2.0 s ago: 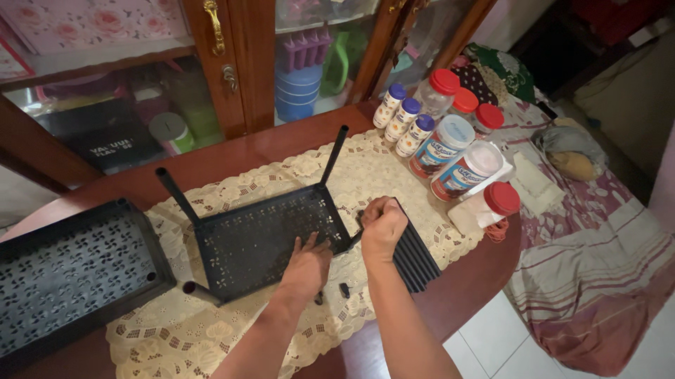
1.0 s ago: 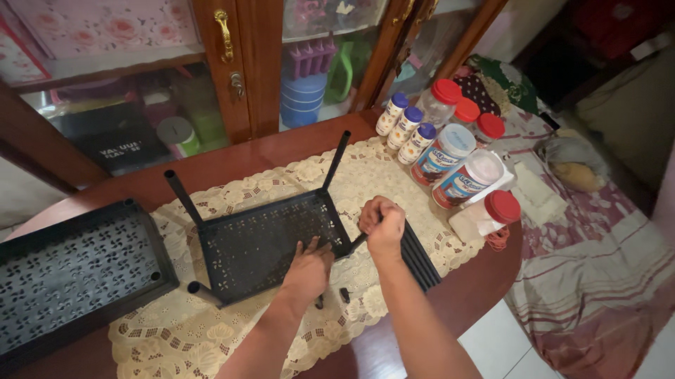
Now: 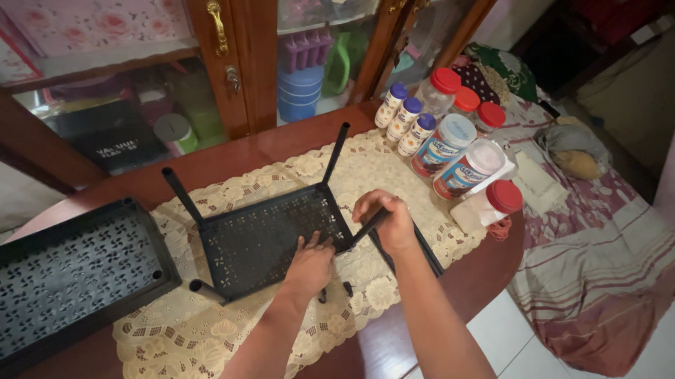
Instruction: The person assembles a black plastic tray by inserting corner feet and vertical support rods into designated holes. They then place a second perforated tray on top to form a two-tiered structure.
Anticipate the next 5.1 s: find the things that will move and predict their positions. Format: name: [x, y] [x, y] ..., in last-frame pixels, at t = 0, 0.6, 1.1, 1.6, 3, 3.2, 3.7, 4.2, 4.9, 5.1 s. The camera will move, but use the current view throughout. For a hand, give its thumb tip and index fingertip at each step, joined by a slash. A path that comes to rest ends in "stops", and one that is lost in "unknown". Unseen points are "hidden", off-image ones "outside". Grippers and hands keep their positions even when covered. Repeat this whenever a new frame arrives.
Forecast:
left hand: [328, 259]/[332, 252] [328, 259]/[331, 253] [328, 259]/[331, 254] [327, 259]/[331, 252] [327, 265]/[328, 253] [311, 284]/[312, 259] [271, 341]/[274, 327] [75, 350]/[88, 326] outside outside
right hand: [388, 200]/[368, 212] [388, 199]/[374, 216] [395, 200]/[377, 215] [393, 204]/[373, 217] [393, 199]/[375, 214] [393, 199]/[375, 213] [399, 198]/[370, 209] [343, 270]/[328, 277] [160, 265]/[179, 246] [167, 259]/[186, 244]

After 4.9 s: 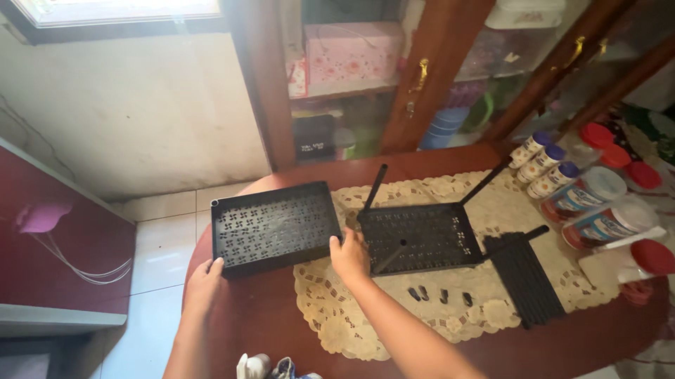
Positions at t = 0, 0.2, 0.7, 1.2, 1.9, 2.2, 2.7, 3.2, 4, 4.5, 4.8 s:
black perforated tray: [276, 226] [276, 227] [275, 227] [263, 190] [304, 171] [314, 186] [341, 222] [360, 268] [357, 221] [354, 215] [361, 211]
left hand: [220, 259]/[217, 258] [222, 257]/[217, 251] [218, 255]/[214, 250] [180, 226]/[172, 214] [212, 236]/[190, 190] [230, 229]/[231, 203] [228, 245]/[218, 222] [224, 248]/[180, 244] [226, 232]/[200, 188] [243, 230]/[241, 178] [257, 222]/[261, 178]
right hand: [334, 238]/[345, 228] [333, 236]/[344, 229] [334, 236]/[341, 226] [349, 207]/[350, 198] [407, 202]/[397, 186] [417, 202]/[415, 180] [432, 191]/[436, 160] [513, 183]/[489, 159] [472, 204]/[467, 182] [482, 202]/[462, 177] [479, 198]/[460, 185]

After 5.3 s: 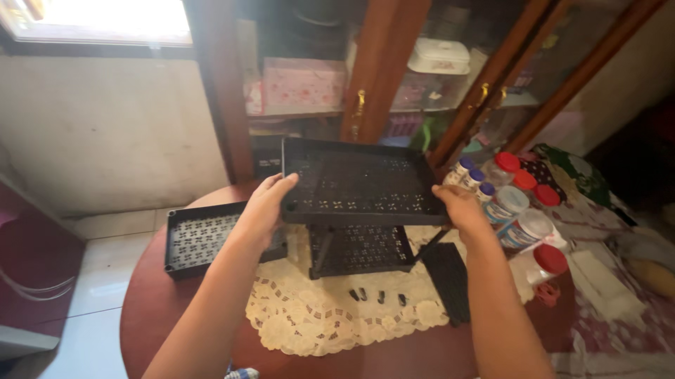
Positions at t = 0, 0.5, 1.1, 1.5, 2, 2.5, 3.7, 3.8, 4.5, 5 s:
black perforated tray: [362, 183] [380, 189] [377, 202] [375, 202] [352, 195] [352, 200] stops
left hand: [291, 178]/[295, 175] [321, 190]/[321, 186] [327, 209]/[320, 196] [321, 215]/[328, 217] [292, 209]/[300, 211] [289, 215]/[297, 219] [287, 214]/[304, 228] [288, 216]/[303, 228] [286, 223]/[299, 237] [289, 222]/[297, 236]
right hand: [436, 187]/[433, 190] [454, 196]/[448, 196] [449, 207]/[441, 207] [451, 207]/[434, 207] [429, 208]/[412, 206] [430, 221]/[411, 215] [433, 224]/[414, 219] [433, 225]/[415, 220] [431, 231]/[412, 226] [430, 231]/[415, 229]

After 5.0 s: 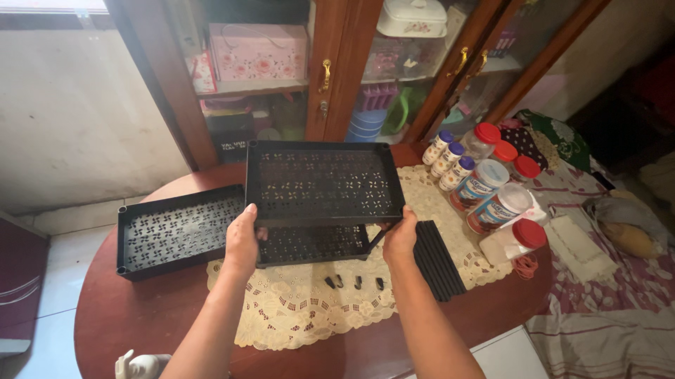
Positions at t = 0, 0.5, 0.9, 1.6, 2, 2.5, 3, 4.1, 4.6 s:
black perforated tray with upright rods: [312, 242] [312, 242] [312, 242] [312, 242] [312, 242] [312, 242] [312, 242] [312, 242] [316, 228]
black perforated tray: [323, 182] [323, 180] [323, 181] [321, 184] [323, 184] [323, 183] [323, 183] [324, 182] [334, 168]
left hand: [251, 206]/[262, 220] [249, 207]/[256, 207] [250, 208]/[256, 207] [245, 209]/[256, 210] [249, 211]/[256, 220] [250, 210]/[258, 216] [253, 209]/[264, 213] [257, 210]/[253, 219] [258, 174]/[261, 189]

